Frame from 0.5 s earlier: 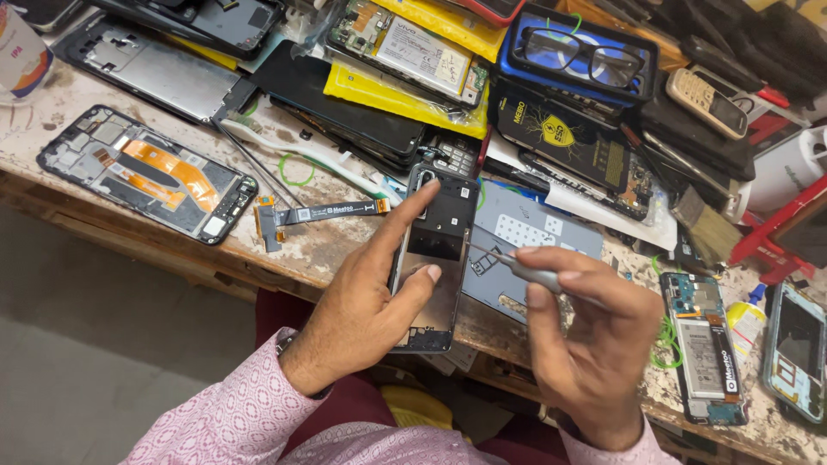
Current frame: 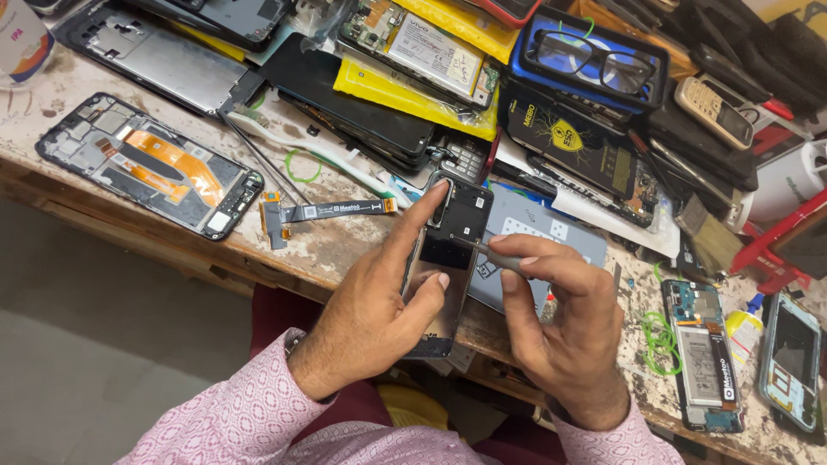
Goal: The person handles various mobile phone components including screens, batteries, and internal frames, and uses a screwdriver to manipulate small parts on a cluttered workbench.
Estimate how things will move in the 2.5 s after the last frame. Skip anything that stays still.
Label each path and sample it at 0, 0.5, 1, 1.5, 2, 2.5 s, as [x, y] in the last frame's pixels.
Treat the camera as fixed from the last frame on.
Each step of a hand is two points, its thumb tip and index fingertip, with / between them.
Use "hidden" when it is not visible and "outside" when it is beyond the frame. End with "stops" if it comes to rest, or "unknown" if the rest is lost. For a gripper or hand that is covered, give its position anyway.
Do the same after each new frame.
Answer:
grey precision screwdriver: [509, 262] [493, 253] [497, 250] [495, 246] [498, 254] [502, 238]
right hand: [504, 277]/[535, 262] [500, 269]/[500, 231] [513, 280]/[529, 251] [506, 262]/[531, 250] [496, 263]/[522, 244] [495, 252]/[501, 232]

